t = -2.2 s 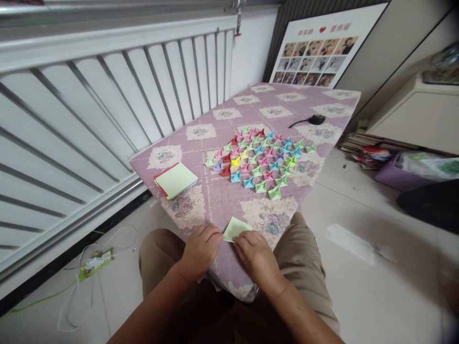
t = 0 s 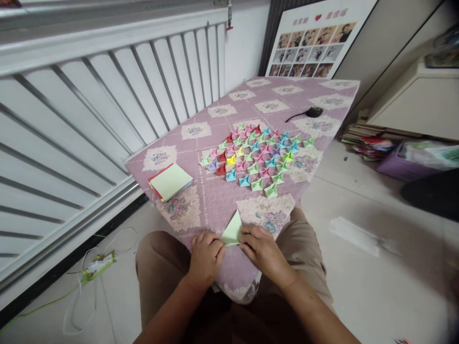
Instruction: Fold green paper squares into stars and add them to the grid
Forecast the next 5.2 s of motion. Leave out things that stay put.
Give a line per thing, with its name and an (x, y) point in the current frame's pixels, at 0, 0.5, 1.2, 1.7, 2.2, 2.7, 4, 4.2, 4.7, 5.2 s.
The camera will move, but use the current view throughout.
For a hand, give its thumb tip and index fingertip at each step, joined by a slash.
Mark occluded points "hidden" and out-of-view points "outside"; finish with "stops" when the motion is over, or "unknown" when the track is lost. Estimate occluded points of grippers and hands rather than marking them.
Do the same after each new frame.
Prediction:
left hand: (224, 247)/(224, 248) (219, 240)/(218, 246) (220, 239)/(214, 246) (220, 239)/(214, 245) (220, 239)/(216, 241) (229, 245)/(235, 236) (217, 252)/(227, 245) (213, 255)/(222, 246) (210, 255)/(218, 247) (210, 254)/(218, 248)
right hand: (242, 244)/(238, 241) (240, 238)/(242, 242) (239, 235)/(244, 242) (239, 234)/(245, 242) (239, 234)/(245, 241) (239, 235)/(245, 241) (234, 263)/(229, 244) (234, 262)/(229, 244) (244, 255)/(238, 243) (244, 252)/(239, 244)

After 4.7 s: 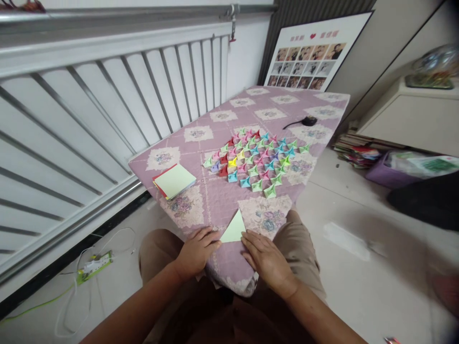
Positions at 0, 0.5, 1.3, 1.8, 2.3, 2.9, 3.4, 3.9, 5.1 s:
light green origami paper: (235, 230) (235, 231) (239, 232) (242, 230) (237, 225) (243, 206) (259, 187) (256, 194) (259, 213)
left hand: (214, 251)/(221, 244) (214, 250)/(221, 245) (230, 245)/(232, 242) (231, 241)/(232, 239) (217, 232)/(225, 229) (222, 213)/(230, 209) (256, 198)/(251, 196) (260, 196)/(254, 197) (254, 213)/(253, 214)
right hand: (246, 251)/(240, 240) (247, 248)/(242, 240) (250, 246)/(245, 245) (248, 234)/(249, 217) (245, 232)/(240, 215) (247, 205)/(239, 205) (263, 188)/(255, 189) (261, 199)/(252, 193) (270, 207)/(258, 208)

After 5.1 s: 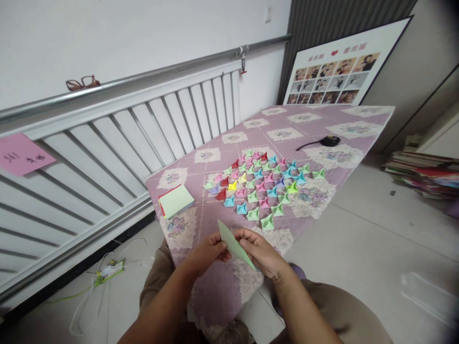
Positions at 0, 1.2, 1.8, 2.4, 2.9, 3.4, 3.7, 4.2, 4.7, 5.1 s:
left hand: (230, 243)/(233, 244) (233, 248)/(236, 249) (232, 248)/(237, 249) (228, 247)/(232, 248) (232, 248)/(236, 248) (232, 249)/(235, 249) (229, 250)/(233, 249) (226, 249)/(230, 250) (228, 239)/(225, 237) (224, 240)/(223, 230)
right hand: (240, 240)/(233, 239) (239, 242)/(236, 241) (239, 240)/(236, 240) (236, 239)/(236, 240) (238, 242)/(236, 240) (239, 241)/(236, 240) (236, 239)/(235, 241) (233, 246)/(234, 247) (235, 236)/(238, 236) (236, 246)/(226, 247)

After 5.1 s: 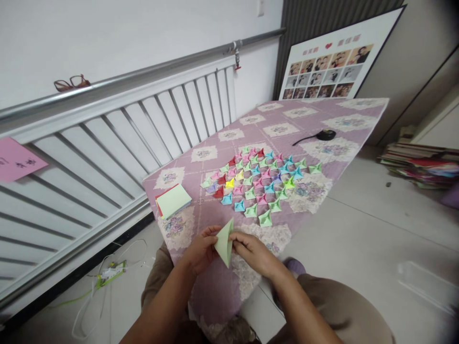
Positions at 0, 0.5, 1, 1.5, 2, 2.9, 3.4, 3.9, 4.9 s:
light green origami paper: (224, 243) (227, 247) (229, 258) (232, 259) (230, 256) (232, 259) (232, 258) (228, 248) (226, 230)
left hand: (222, 238)/(220, 229) (227, 245)/(224, 228) (224, 250)/(234, 242) (230, 260)/(231, 251) (223, 257)/(221, 257) (230, 276)/(245, 268) (229, 273)/(242, 259) (223, 261)/(226, 245) (230, 242)/(228, 240)
right hand: (233, 244)/(224, 246) (233, 250)/(227, 253) (231, 260)/(233, 261) (235, 262)/(230, 261) (238, 255)/(233, 257) (238, 258)/(232, 261) (241, 257)/(234, 260) (237, 249)/(235, 252) (233, 237)/(238, 244)

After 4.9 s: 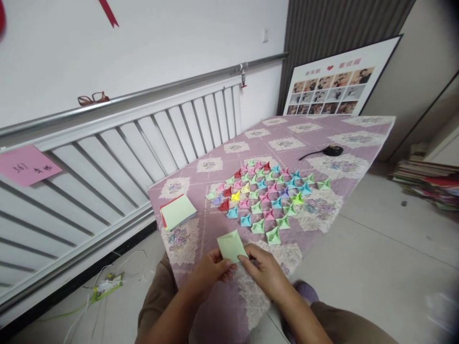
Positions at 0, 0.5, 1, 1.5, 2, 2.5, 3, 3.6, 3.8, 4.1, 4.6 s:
light green origami paper: (232, 247) (232, 248) (239, 253) (241, 255) (243, 257) (242, 256) (232, 240) (233, 243) stops
left hand: (236, 260)/(233, 258) (236, 262)/(235, 261) (241, 268)/(240, 271) (239, 270)/(239, 273) (242, 269)/(242, 272) (238, 270)/(238, 276) (236, 254)/(234, 260) (240, 258)/(237, 266) (240, 258)/(237, 268) (239, 258)/(237, 267) (241, 258)/(240, 258)
right hand: (240, 255)/(245, 264) (239, 252)/(246, 262) (245, 247)/(249, 256) (246, 245)/(250, 238) (243, 249)/(241, 253) (244, 247)/(241, 253) (236, 252)/(237, 256) (240, 249)/(243, 261) stops

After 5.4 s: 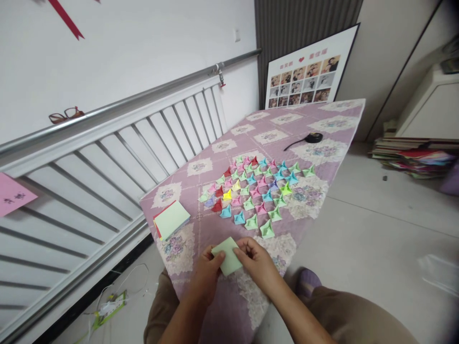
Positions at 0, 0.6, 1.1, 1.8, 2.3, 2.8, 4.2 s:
light green origami paper: (227, 256) (230, 257) (230, 258) (232, 260) (233, 265) (232, 267) (224, 264)
left hand: (226, 251)/(224, 251) (228, 253)/(226, 254) (227, 255)/(226, 255) (229, 258)/(227, 256) (230, 260)/(230, 258) (229, 254)/(228, 258) (214, 246)/(216, 253)

